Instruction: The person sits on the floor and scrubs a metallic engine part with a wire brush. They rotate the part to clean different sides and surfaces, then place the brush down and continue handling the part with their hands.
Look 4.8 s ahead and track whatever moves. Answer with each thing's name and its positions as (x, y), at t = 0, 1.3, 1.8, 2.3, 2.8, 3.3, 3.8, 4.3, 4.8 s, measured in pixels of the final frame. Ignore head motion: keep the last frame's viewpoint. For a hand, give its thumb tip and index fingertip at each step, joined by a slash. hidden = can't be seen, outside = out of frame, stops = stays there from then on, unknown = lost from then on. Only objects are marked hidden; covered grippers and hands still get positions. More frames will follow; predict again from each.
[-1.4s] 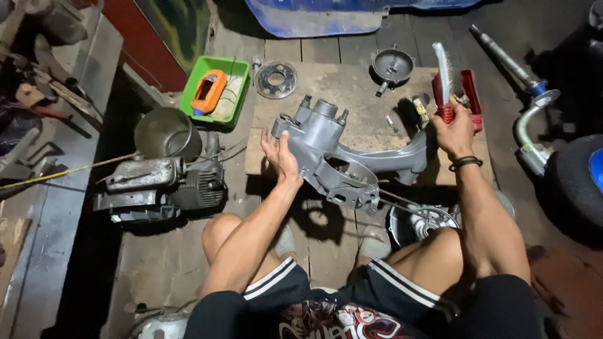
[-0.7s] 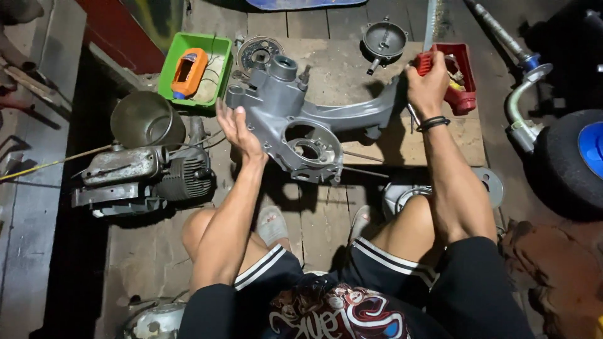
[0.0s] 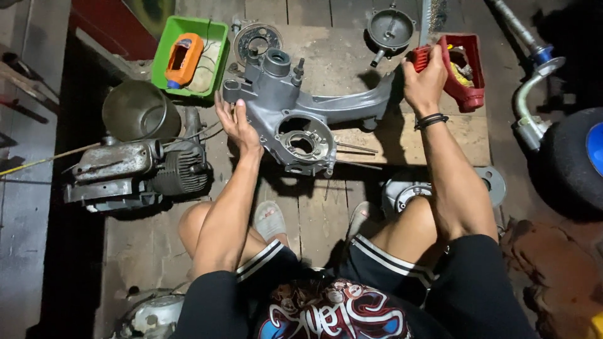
wire brush with red handle: (425, 36) (417, 36) (415, 35) (423, 36) (423, 36) (417, 37) (415, 40) stops
left hand: (241, 104)/(219, 92) (251, 106)/(218, 100) (251, 105)/(223, 102) (256, 104)/(220, 97) (277, 104)/(247, 84) (287, 108)/(264, 84) (288, 109)/(269, 86) (288, 111)/(272, 88) (288, 112)/(275, 90)
right hand: (408, 61)/(419, 55) (401, 63)/(413, 58) (402, 63)/(414, 60) (413, 62)/(424, 61) (409, 67)/(424, 61) (406, 70)/(422, 63) stops

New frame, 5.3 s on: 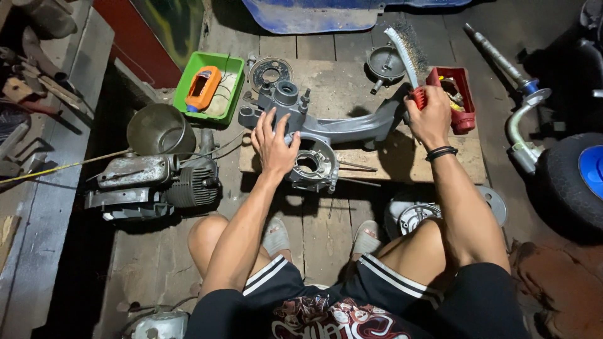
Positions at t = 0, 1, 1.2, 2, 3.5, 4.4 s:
wire brush with red handle: (412, 73) (412, 72) (411, 72) (411, 74) (410, 74) (431, 65)
left hand: (298, 134)/(289, 115) (298, 133)/(290, 116) (298, 133)/(290, 116) (299, 133)/(291, 116) (299, 133)/(292, 117) (321, 180)/(324, 159)
right hand: (405, 101)/(417, 93) (406, 101)/(418, 94) (406, 101)/(417, 93) (405, 101)/(417, 94) (405, 101)/(417, 91) (421, 92)/(431, 91)

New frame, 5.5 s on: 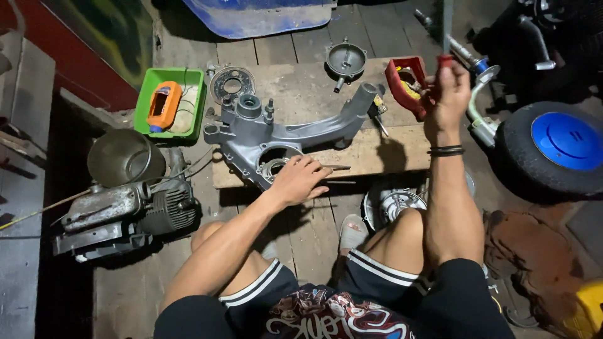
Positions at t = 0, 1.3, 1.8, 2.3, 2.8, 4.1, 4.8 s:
wire brush with red handle: (446, 49) (449, 55) (434, 68) (409, 80) (397, 89) stops
right hand: (447, 70)/(447, 63) (438, 84)/(440, 76) (433, 81)/(432, 85) (422, 86)/(421, 102) (411, 94)/(420, 106) stops

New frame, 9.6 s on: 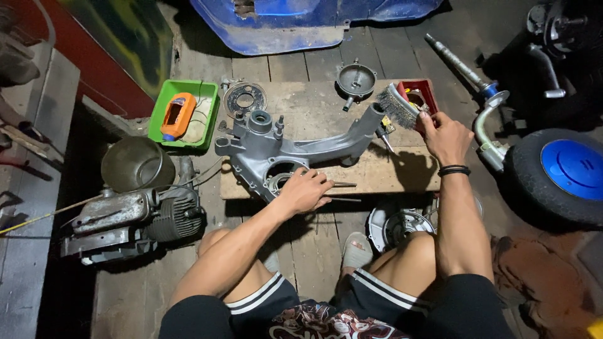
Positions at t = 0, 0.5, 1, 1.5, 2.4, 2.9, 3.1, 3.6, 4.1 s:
wire brush with red handle: (407, 106) (407, 107) (407, 107) (407, 106) (406, 106) (406, 105) (418, 104) (441, 108) (412, 95)
right hand: (422, 115)/(432, 124) (423, 114)/(431, 122) (423, 116)/(431, 124) (423, 116)/(431, 123) (421, 117)/(430, 125) (419, 117)/(428, 121) (431, 120)/(439, 116) (452, 125)/(455, 120) (421, 95)/(434, 105)

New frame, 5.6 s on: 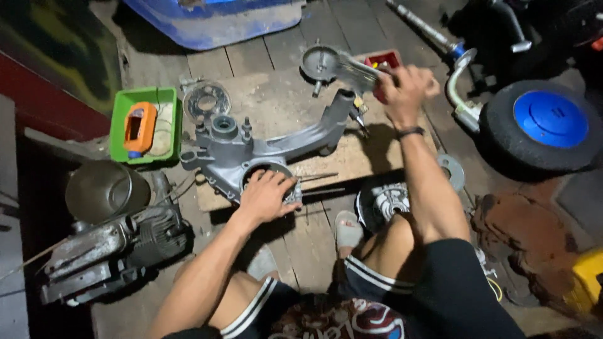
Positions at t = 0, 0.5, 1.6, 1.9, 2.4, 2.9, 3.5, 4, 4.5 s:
wire brush with red handle: (367, 73) (359, 70) (351, 79) (392, 78) (388, 79) (398, 77) (353, 77) (343, 68) (342, 65)
right hand: (378, 71)/(388, 76) (368, 68)/(381, 74) (357, 77)/(372, 76) (402, 78)/(414, 81) (397, 80)/(408, 80) (409, 75)/(424, 84) (360, 76)/(377, 79) (350, 66)/(367, 77) (349, 62)/(366, 63)

